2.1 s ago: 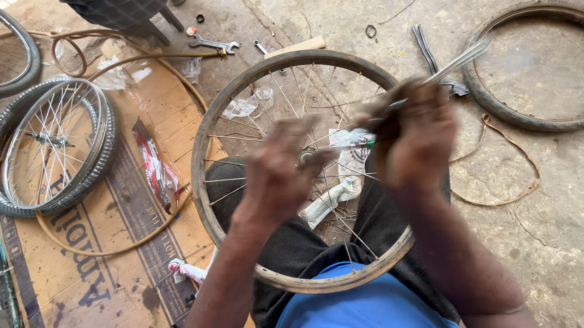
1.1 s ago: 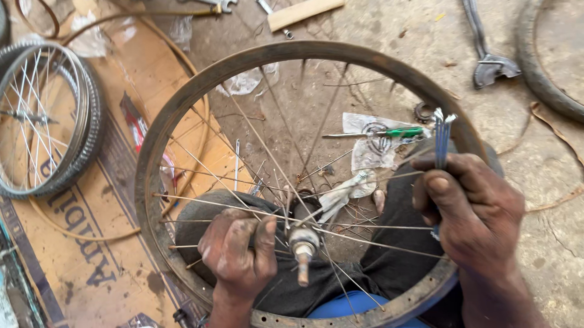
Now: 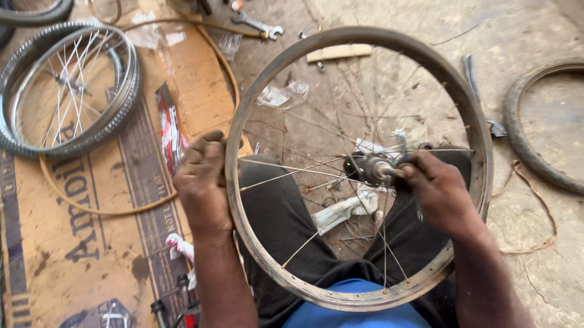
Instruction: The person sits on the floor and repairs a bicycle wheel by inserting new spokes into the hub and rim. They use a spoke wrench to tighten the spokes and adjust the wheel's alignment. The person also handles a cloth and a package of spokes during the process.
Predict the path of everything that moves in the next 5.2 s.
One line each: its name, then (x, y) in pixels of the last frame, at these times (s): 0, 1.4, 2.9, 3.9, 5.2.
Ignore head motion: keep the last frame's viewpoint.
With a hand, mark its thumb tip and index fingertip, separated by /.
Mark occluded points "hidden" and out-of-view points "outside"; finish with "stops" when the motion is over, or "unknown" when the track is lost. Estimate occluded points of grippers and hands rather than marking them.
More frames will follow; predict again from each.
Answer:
rusty bicycle wheel without tire: (359, 169) (409, 159) (502, 102) (383, 177) (375, 162)
bundle of new silver spokes: (411, 173) (469, 163) outside (486, 234) (363, 229)
left hand: (212, 145)/(217, 134) (378, 170)/(373, 160) (452, 59)/(420, 82) (359, 232)/(364, 209) (359, 222)/(359, 216)
right hand: (404, 167)/(399, 169) (466, 164)/(456, 161) outside/(578, 152) (457, 224)/(459, 214) (364, 235)/(364, 224)

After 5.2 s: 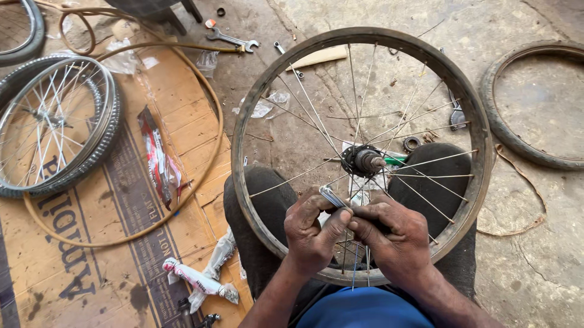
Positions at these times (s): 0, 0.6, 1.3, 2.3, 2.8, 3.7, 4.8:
bundle of new silver spokes: (349, 217) (337, 212) (329, 214) (324, 212) (324, 211) (343, 226) (355, 226)
single silver spoke: hidden hidden (454, 160) (402, 147) (374, 145) (285, 168) (285, 168)
left hand: (344, 211)/(343, 206) (335, 207)/(337, 201) (320, 201)/(327, 197) (315, 200)/(322, 197) (315, 197)/(321, 197) (341, 224)/(341, 218) (359, 221)/(359, 215)
right hand: (350, 223)/(349, 212) (342, 222)/(343, 213) (473, 158)/(485, 147) (403, 149)/(391, 141) (396, 143)/(394, 129) (351, 241)/(352, 230) (424, 194)/(432, 178)

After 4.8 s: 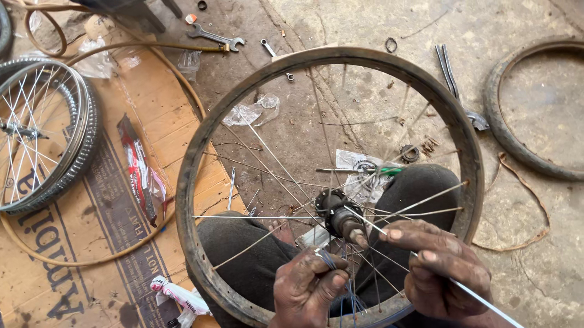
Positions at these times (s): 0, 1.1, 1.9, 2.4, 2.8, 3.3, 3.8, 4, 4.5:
bundle of new silver spokes: (339, 281) (345, 280) (338, 277) (332, 275) (332, 275) (329, 272) (329, 270) (328, 270) (335, 263)
single silver spoke: (433, 266) (354, 290) (354, 290) hidden hidden hidden hidden hidden hidden
single silver spoke: hidden hidden hidden (490, 264) (449, 266) (394, 257) (382, 235) (341, 276) hidden
left hand: (343, 276)/(343, 266) (351, 275)/(349, 264) (338, 272)/(338, 263) (319, 257)/(326, 250) (319, 256)/(325, 246) (317, 253)/(323, 246) (319, 256)/(324, 249) (319, 257)/(324, 250) (325, 259)/(323, 251)
right hand: (415, 259)/(423, 248) (420, 292)/(382, 218) (347, 290)/(348, 279) (446, 275)/(455, 264) (420, 260)/(423, 249) (373, 237)/(376, 229) (368, 239)/(372, 210) (398, 302)/(425, 263) (343, 279)/(341, 259)

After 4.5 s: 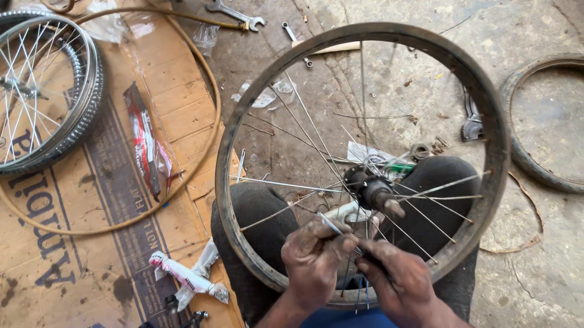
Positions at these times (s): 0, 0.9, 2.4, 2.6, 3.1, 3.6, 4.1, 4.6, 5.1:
rusty bicycle wheel without tire: (362, 166) (356, 193) (434, 189) (411, 172) (384, 216) (368, 197) (366, 182) (373, 207) (341, 187)
bundle of new silver spokes: (356, 248) (449, 239) outside outside outside (483, 214) (465, 209) (510, 287) hidden
left hand: (349, 241)/(346, 234) (367, 215)/(360, 213) (359, 206)/(368, 188) (352, 181)/(354, 168) (363, 170)/(367, 172) (353, 172)/(364, 162) (351, 172)/(359, 161) (332, 162)/(341, 151) (312, 149)/(316, 127)
right hand: (360, 265)/(360, 245) (451, 256)/(445, 239) outside outside (483, 325)/(493, 321) (453, 218)/(453, 203) (428, 189)/(428, 179) (507, 280)/(505, 270) (556, 248)/(547, 243)

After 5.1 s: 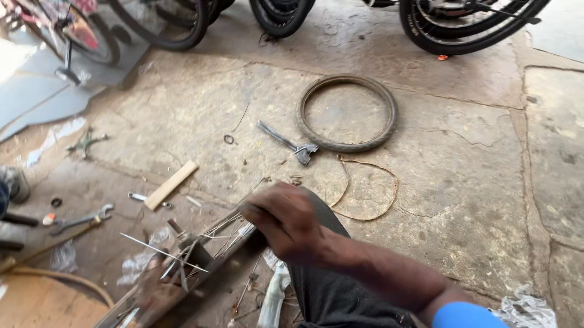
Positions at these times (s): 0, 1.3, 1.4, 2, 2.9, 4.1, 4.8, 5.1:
rusty bicycle wheel without tire: (187, 269) (193, 275) (191, 277) (209, 262) (203, 253) (206, 249) (191, 238) (190, 235)
bundle of new silver spokes: hidden (237, 159) (235, 161) (229, 141) (236, 191) (288, 219) (259, 245) (260, 245)
left hand: (158, 258)/(153, 240) (193, 250)/(191, 265) (195, 252)/(191, 268) (203, 226)/(202, 244) (181, 282)/(176, 279) (197, 259)/(193, 261) (204, 271)/(194, 267) (207, 272)/(197, 269)
right hand: (246, 214)/(250, 213) (240, 164)/(244, 171) (239, 166)/(242, 173) (234, 145)/(238, 150) (232, 193)/(232, 187) (266, 226)/(257, 218) (286, 245)/(276, 242) (276, 256)/(271, 247)

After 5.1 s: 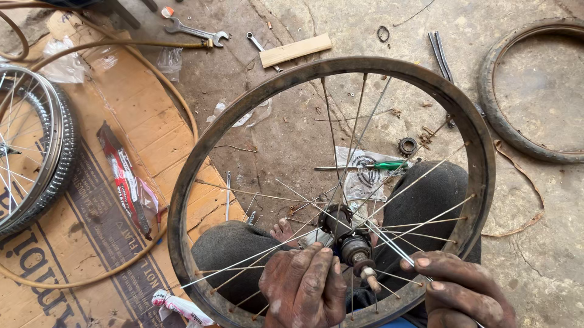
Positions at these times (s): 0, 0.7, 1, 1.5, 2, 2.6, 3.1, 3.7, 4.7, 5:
rusty bicycle wheel without tire: (330, 196) (327, 196) (329, 201) (334, 207) (336, 219) (342, 221) (323, 212) (347, 201) (336, 186) (349, 191)
bundle of new silver spokes: (411, 261) (410, 277) (413, 281) (417, 322) (393, 299) (516, 253) (467, 206) (404, 179) (392, 225) (388, 220)
left hand: (336, 259)/(327, 249) (336, 256)/(328, 246) (335, 257)/(327, 246) (333, 249)/(329, 241) (324, 236)/(318, 229) (322, 215)/(320, 207) (327, 194)/(317, 195) (353, 200)/(320, 198) (387, 289)/(332, 288) (396, 320)/(352, 312)
right hand: (428, 293)/(432, 283) (440, 324)/(439, 302) (426, 325)/(428, 306) (390, 303)/(390, 278) (411, 311)/(395, 285) (512, 259)/(502, 238) (468, 218)/(452, 205) (402, 162)/(385, 165) (401, 232)/(380, 227) (383, 227)/(363, 216)

